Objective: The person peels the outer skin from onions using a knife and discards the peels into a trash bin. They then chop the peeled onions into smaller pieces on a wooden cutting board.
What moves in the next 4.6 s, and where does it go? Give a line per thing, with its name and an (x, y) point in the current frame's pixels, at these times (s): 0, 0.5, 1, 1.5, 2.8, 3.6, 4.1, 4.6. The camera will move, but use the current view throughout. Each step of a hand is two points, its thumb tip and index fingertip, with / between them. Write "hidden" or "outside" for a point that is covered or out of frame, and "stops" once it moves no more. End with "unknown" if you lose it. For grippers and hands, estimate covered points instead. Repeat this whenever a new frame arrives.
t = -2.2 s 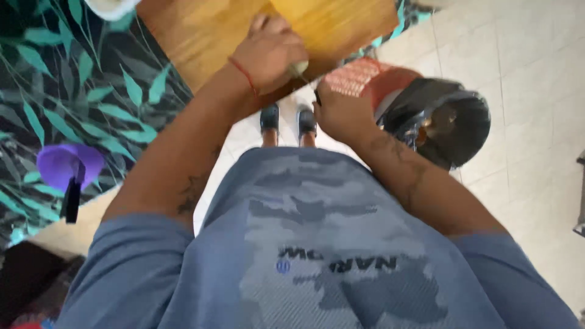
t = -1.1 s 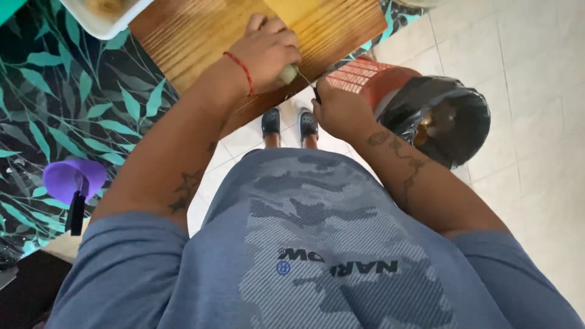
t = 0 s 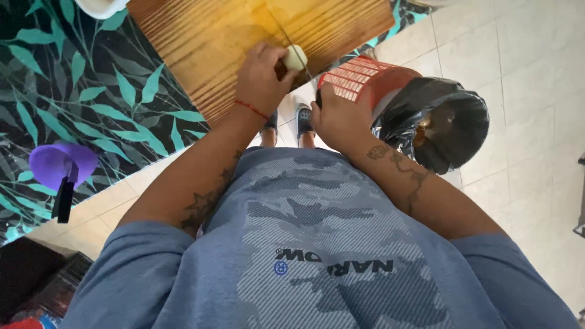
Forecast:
black-handled kitchen knife: (302, 63) (299, 63) (300, 73) (299, 65) (323, 64) (324, 71) (436, 23) outside
peeled white onion piece: (294, 58) (295, 55) (298, 58) (296, 58) (299, 52) (297, 41) hidden hidden
left hand: (294, 73)/(286, 57) (293, 72)/(281, 64) (292, 72)/(286, 64) (292, 73)/(280, 58) (306, 65)/(292, 40) (308, 54)/(294, 32) unknown
right hand: (313, 105)/(326, 100) (310, 105)/(323, 99) (307, 106)/(318, 103) (311, 105)/(324, 97) (330, 102)/(342, 101) (328, 101)/(339, 95) (419, 35)/(442, 24) outside

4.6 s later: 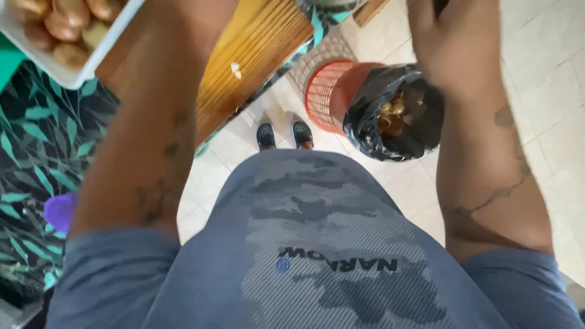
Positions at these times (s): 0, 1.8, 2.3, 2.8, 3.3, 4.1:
black-handled kitchen knife: (440, 5) (492, 143) (457, 170) (417, 145) (375, 85) (462, 184)
yellow-brown onion: hidden (20, 2) (20, 2) (20, 2) (16, 2) (288, 71)
left hand: (226, 32)/(217, 14) outside (241, 16)/(239, 12) (121, 80)/(120, 78) (51, 14)/outside (277, 85)/(281, 52)
right hand: outside/(443, 11) (452, 184)/(449, 161) (410, 208)/(417, 185) (446, 111)/(417, 109) (349, 123)/(345, 107) (419, 209)/(431, 195)

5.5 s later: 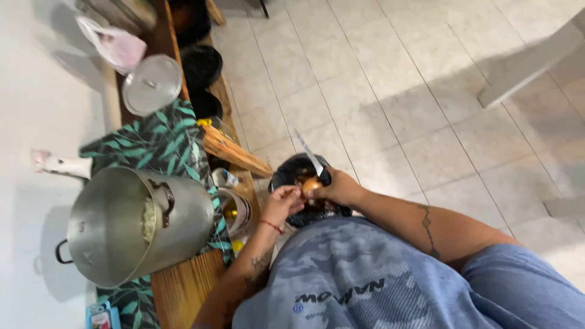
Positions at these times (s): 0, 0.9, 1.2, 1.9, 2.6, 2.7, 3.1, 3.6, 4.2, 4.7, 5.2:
black-handled kitchen knife: (315, 163) (319, 162) (310, 158) (286, 173) (280, 181) (280, 179) (272, 177) (270, 165) (272, 170) (283, 171) (308, 184)
yellow-brown onion: (311, 187) (309, 177) (287, 188) (286, 188) (284, 193) (285, 191) (283, 180) (280, 173) (287, 189) (269, 196) (282, 206)
left hand: (298, 190)/(297, 188) (308, 180)/(307, 176) (278, 182)/(288, 181) (273, 177)/(291, 169) (270, 179)/(289, 176) (270, 177)/(289, 174) (263, 175)/(280, 167) (267, 178)/(266, 163) (281, 186)/(276, 184) (274, 193)/(268, 190) (287, 209)/(275, 201)
right hand: (310, 195)/(318, 183) (312, 180)/(319, 178) (314, 163)/(313, 172) (300, 199)/(305, 179) (289, 213)/(299, 179) (290, 212)/(299, 180) (289, 196)/(297, 186) (289, 181)/(296, 194) (291, 177)/(300, 188) (298, 180)/(307, 180) (312, 187)/(322, 182)

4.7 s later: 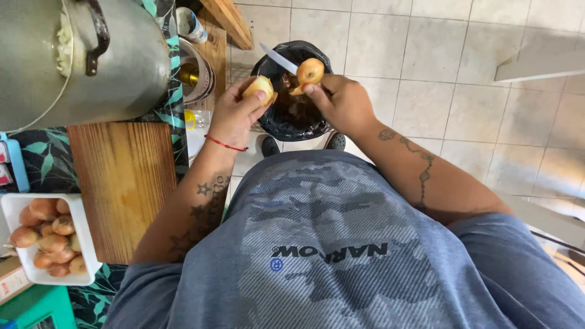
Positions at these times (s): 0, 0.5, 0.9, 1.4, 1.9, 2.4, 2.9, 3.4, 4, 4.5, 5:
black-handled kitchen knife: (291, 67) (307, 92) (299, 83) (288, 95) (288, 94) (284, 85) (288, 76) (289, 70) (304, 84) (299, 83) (302, 87)
yellow-brown onion: (259, 90) (270, 109) (273, 110) (287, 118) (292, 117) (294, 102) (292, 95) (275, 94) (270, 104) stops
left hand: (267, 90)/(258, 80) (275, 117)/(261, 98) (283, 126)/(271, 94) (287, 142)/(286, 100) (293, 141)/(295, 94) (302, 127)/(292, 80) (303, 107)/(285, 81) (289, 110)/(270, 85) (281, 122)/(265, 85) (278, 116)/(264, 84) (282, 120)/(266, 89)
right hand: (307, 90)/(316, 94) (310, 99)/(323, 97) (309, 100)/(314, 98) (290, 142)/(304, 102) (293, 139)/(311, 105) (300, 116)/(311, 115) (304, 98)/(307, 115) (304, 92)/(305, 102) (307, 92)/(321, 94) (304, 106)/(313, 98) (301, 112)/(311, 104)

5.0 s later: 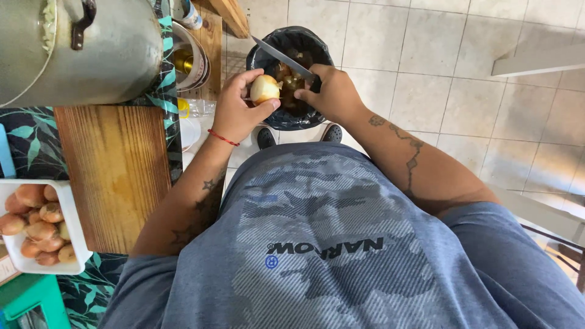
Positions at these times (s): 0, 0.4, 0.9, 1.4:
black-handled kitchen knife: (299, 69) (276, 84) (282, 82) (283, 82)
yellow-brown onion: (264, 90) (267, 89) (276, 90) (277, 89)
right hand: (298, 96)/(308, 88) (293, 99)/(297, 94) stops

